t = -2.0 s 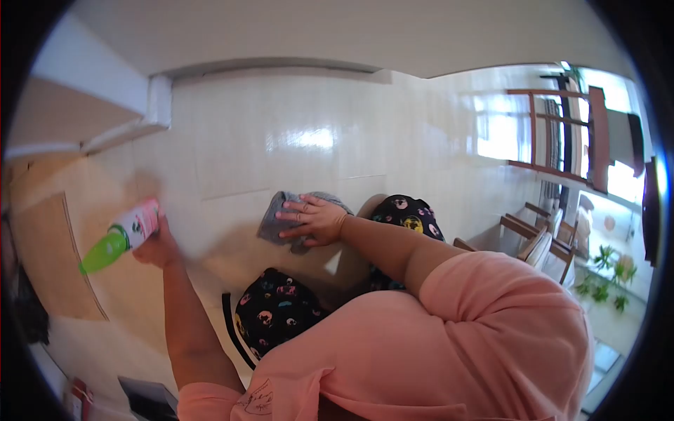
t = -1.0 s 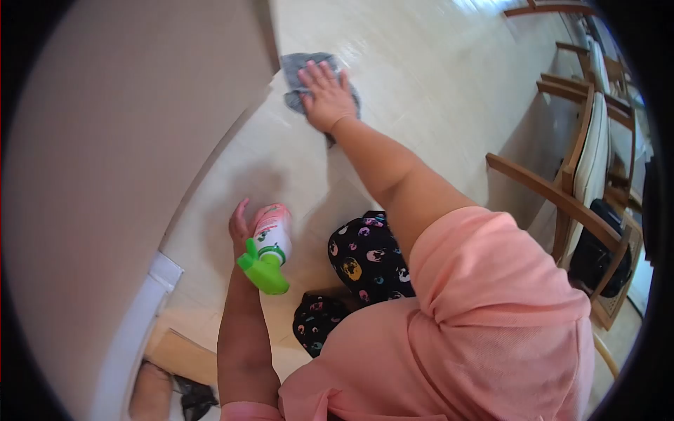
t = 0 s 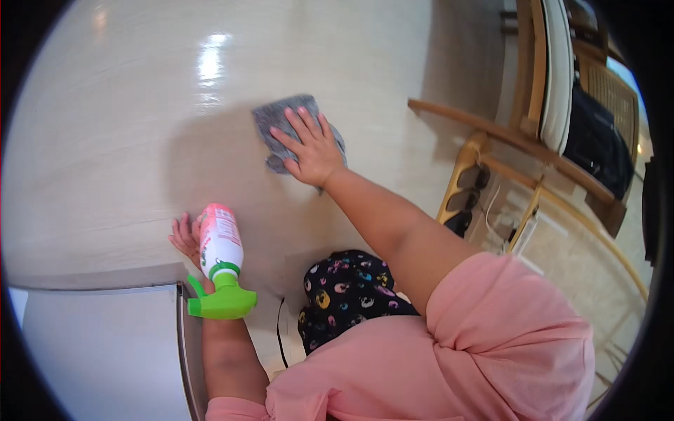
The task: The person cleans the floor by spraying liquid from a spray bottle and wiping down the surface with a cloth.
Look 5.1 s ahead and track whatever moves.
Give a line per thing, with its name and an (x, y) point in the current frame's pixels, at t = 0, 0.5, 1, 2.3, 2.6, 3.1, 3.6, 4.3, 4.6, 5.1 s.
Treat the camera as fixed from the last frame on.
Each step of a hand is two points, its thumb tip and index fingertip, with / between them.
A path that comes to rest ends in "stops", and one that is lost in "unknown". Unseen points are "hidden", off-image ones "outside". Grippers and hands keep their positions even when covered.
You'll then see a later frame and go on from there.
pink and white spray bottle with green trigger: (222, 255) (212, 253) (174, 239) (185, 239) (178, 238) (295, 298) (288, 265) (304, 250) (306, 241) (302, 323)
gray cleaning cloth: (293, 132) (288, 125) (381, 144) (335, 228) (418, 210) (425, 188) (393, 274) (367, 277) (414, 240) (394, 240)
left hand: (216, 223)/(197, 215) (234, 220)/(198, 216) (215, 220)/(204, 210) (226, 220)/(214, 209) (215, 218)/(203, 208) (302, 265)/(289, 255) (313, 246)/(300, 238) (331, 247)/(311, 235) (328, 245)/(305, 236) (329, 269)/(315, 253)
right hand: (284, 160)/(273, 130) (284, 158)/(275, 131) (384, 167)/(386, 148) (339, 255)/(341, 239) (417, 219)/(429, 208) (433, 200)/(444, 186) (390, 276)/(401, 264) (373, 292)/(369, 283) (409, 248)/(417, 240) (388, 250)/(397, 241)

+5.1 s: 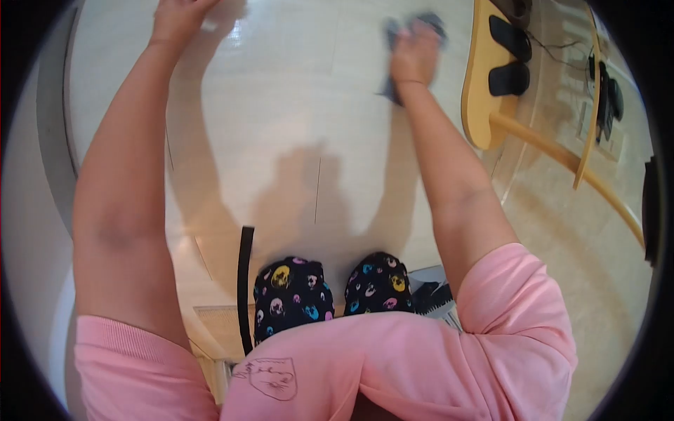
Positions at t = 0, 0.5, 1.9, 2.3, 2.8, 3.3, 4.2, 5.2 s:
pink and white spray bottle with green trigger: (135, 100) (162, 336) (441, 293) (429, 298) (400, 272) (389, 220) (411, 190) (419, 194)
gray cleaning cloth: (413, 47) (259, 136) (416, 160) (416, 160) (416, 160) (428, 203) (448, 229) (455, 205)
left hand: outside (235, 331)/(168, 281) (431, 322)/(432, 299) (430, 322)/(433, 297) (406, 280)/(403, 253) (393, 230)/(388, 198) (414, 190)/(415, 180) (420, 200)/(420, 188)
right hand: (396, 31)/(411, 21) (262, 175)/(249, 151) (460, 280)/(463, 271) (439, 286)/(448, 274) (430, 258)/(451, 220) (433, 212)/(443, 202) (452, 227)/(464, 221) (462, 202)/(471, 196)

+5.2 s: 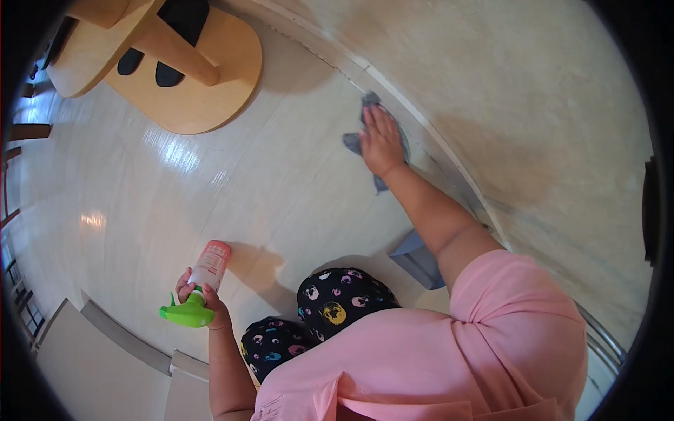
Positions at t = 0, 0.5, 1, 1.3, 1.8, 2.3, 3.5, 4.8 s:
pink and white spray bottle with green trigger: (204, 278) (203, 278) (197, 285) (218, 328) (269, 394) (269, 393) (267, 388) (209, 298)
gray cleaning cloth: (373, 135) (287, 65) (298, 88) (271, 180) (214, 299) (186, 313) (301, 208) (354, 120)
left hand: (205, 283)/(191, 283) (205, 285)/(191, 285) (210, 281)/(195, 280) (225, 318)/(212, 322) (273, 391)/(267, 394) (278, 390)/(269, 395) (270, 385)/(264, 390) (217, 304)/(194, 300)
right hand: (359, 133)/(366, 109) (264, 62)/(262, 40) (271, 91)/(267, 67) (251, 201)/(235, 182) (208, 319)/(193, 311) (178, 334)/(167, 325) (281, 222)/(282, 201) (345, 127)/(338, 103)

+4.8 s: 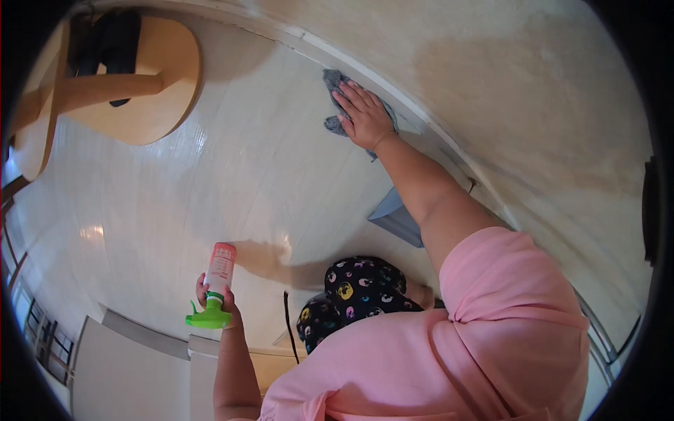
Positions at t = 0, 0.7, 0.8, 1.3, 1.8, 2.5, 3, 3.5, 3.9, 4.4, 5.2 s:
pink and white spray bottle with green trigger: (218, 282) (213, 280) (212, 279) (209, 269) (219, 281) stops
gray cleaning cloth: (350, 105) (347, 108) (349, 111) (368, 271) (415, 252) (390, 259) (347, 129) (427, 174) (397, 145) (435, 207) (457, 213)
gray long-handled broom and dustpan set: (400, 216) (400, 216) (400, 216) (400, 216) (400, 216) (353, 281) (341, 284) (341, 283) (341, 280) (392, 228) (393, 182)
left hand: (225, 286)/(204, 285) (217, 283)/(196, 281) (216, 282)/(194, 279) (214, 279)/(181, 275) (454, 279)/(459, 274) outside/(380, 419) (367, 380)/(367, 385) (365, 380)/(361, 386) (364, 380)/(362, 385) (502, 347)/(490, 351) (528, 245)/(531, 243)
right hand: (342, 115)/(336, 91) (337, 112)/(334, 91) (332, 117)/(334, 95) (362, 282)/(354, 275) (411, 254)/(417, 244) (384, 268)/(381, 256) (333, 143)/(335, 116) (419, 168)/(426, 153) (390, 147)/(395, 126) (432, 206)/(438, 195) (455, 212)/(460, 202)

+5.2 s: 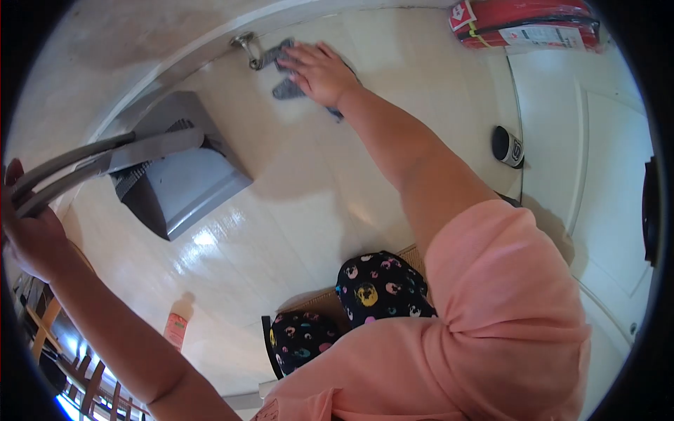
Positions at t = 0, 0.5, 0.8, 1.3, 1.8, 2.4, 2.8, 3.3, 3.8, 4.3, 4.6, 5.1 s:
pink and white spray bottle with green trigger: (175, 329) (175, 329) (175, 329) (175, 329) (175, 329) (175, 329) (176, 341) (172, 355) (222, 409) outside outside (261, 410)
gray cleaning cloth: (300, 74) (373, 218) (456, 121) (410, 32) (277, 105) (239, 251) (177, 280) (289, 312) (108, 344) (148, 366) (224, 401) outside
right hand: (292, 79)/(280, 63) (372, 221)/(359, 208) (453, 118)/(459, 105) (401, 16)/(414, 12) (265, 117)/(257, 94) (241, 274)/(222, 246) (186, 294)/(173, 283) (279, 311)/(262, 304) (114, 352)/(110, 340) (162, 374)/(156, 361) (222, 403)/(217, 393) outside

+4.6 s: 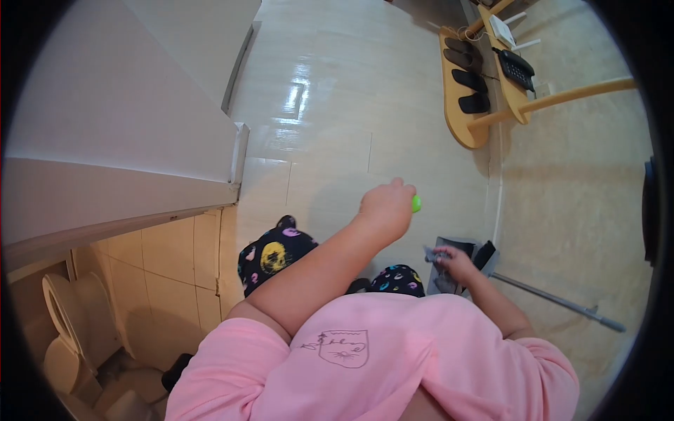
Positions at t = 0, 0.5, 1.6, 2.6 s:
pink and white spray bottle with green trigger: (415, 203) (382, 239) (108, 145) outside
gray cleaning cloth: (440, 263) (361, 172) (592, 152) hidden
left hand: (400, 211)/(406, 196) (396, 251)/(400, 237) (89, 149)/(101, 74) outside
right hand: (440, 260)/(436, 252) (335, 149)/(336, 156) (590, 143)/(583, 144) (532, 17)/(530, 25)

